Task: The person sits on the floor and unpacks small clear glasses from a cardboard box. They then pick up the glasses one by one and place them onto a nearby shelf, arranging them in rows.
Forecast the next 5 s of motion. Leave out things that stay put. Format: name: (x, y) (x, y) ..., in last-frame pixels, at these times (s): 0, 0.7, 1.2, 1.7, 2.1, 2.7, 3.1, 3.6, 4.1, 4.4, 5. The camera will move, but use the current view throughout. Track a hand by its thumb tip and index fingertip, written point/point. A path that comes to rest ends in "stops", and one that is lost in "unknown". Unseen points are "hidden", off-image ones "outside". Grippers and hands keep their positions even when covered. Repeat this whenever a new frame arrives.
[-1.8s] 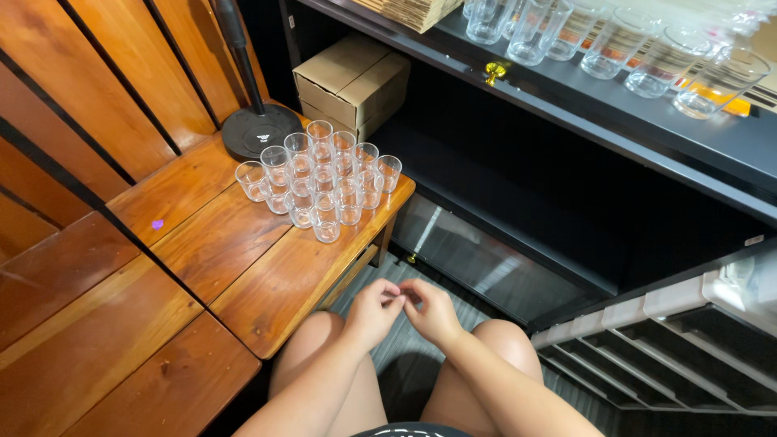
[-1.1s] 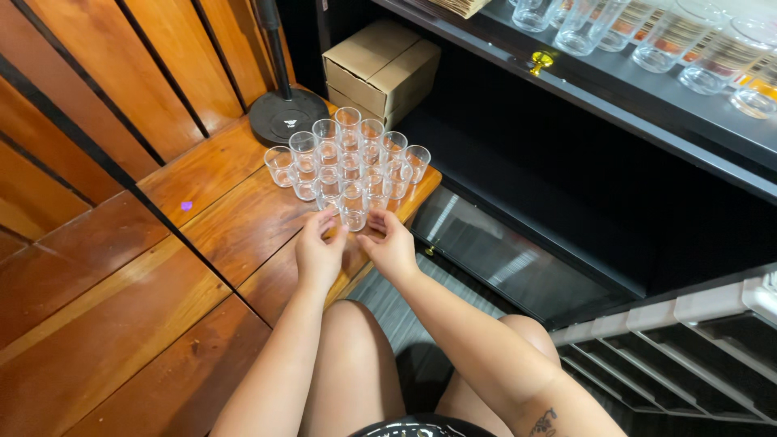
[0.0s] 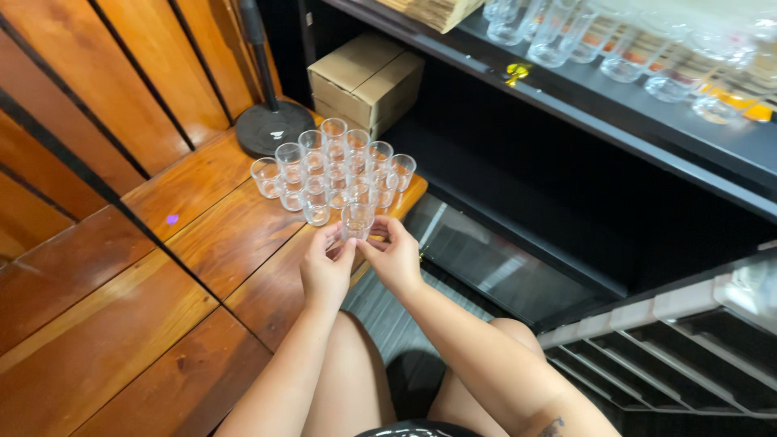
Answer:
small clear glass: (357, 218) (541, 123) (626, 49) (615, 47) stops
left hand: (354, 240)/(339, 226) (522, 159)/(524, 121) (604, 90)/(604, 40) (596, 84)/(590, 40) (594, 90)/(587, 42) (556, 149)/(553, 106) (451, 270)/(453, 244) (422, 306)/(425, 292) (419, 307)/(424, 298) (422, 297)/(425, 300) (422, 295)/(426, 302)
right hand: (354, 242)/(371, 220) (521, 150)/(552, 120) (615, 72)/(644, 52) (608, 67)/(632, 51) (601, 70)/(627, 53) (583, 136)/(597, 120) (457, 260)/(455, 250) (426, 298)/(422, 296) (425, 303)/(427, 303) (424, 302)/(429, 304) (423, 302)/(423, 301)

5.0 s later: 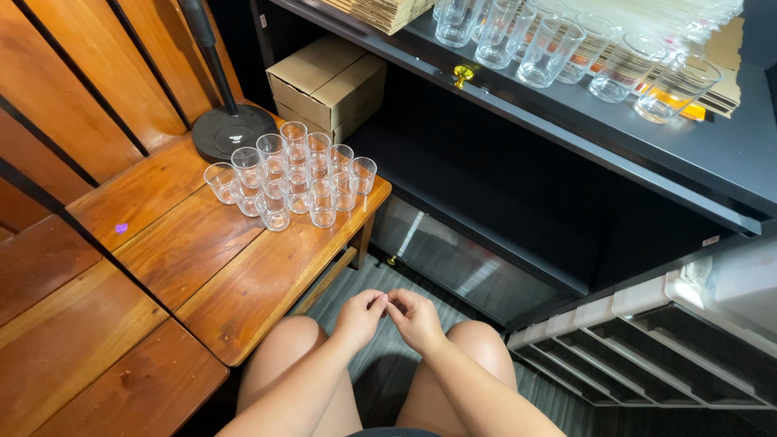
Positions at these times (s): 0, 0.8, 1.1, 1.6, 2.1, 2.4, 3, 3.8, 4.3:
small clear glass: (273, 208) (273, 208) (273, 208) (273, 208) (273, 208) (273, 208) (276, 219) (439, 193) (670, 152)
left hand: (384, 296)/(388, 303) (384, 302)/(386, 307) (385, 302)/(387, 307) (364, 277)/(366, 276) (270, 228)/(258, 219) (273, 228)/(257, 213) (284, 240)/(263, 226) (436, 228)/(418, 196) (631, 194)/(643, 148)
right hand: (384, 303)/(384, 302) (384, 308)/(387, 308) (383, 307)/(386, 307) (362, 281)/(366, 281) (287, 251)/(301, 225) (277, 239)/(295, 208) (279, 238)/(290, 217) (427, 217)/(457, 190) (634, 175)/(689, 155)

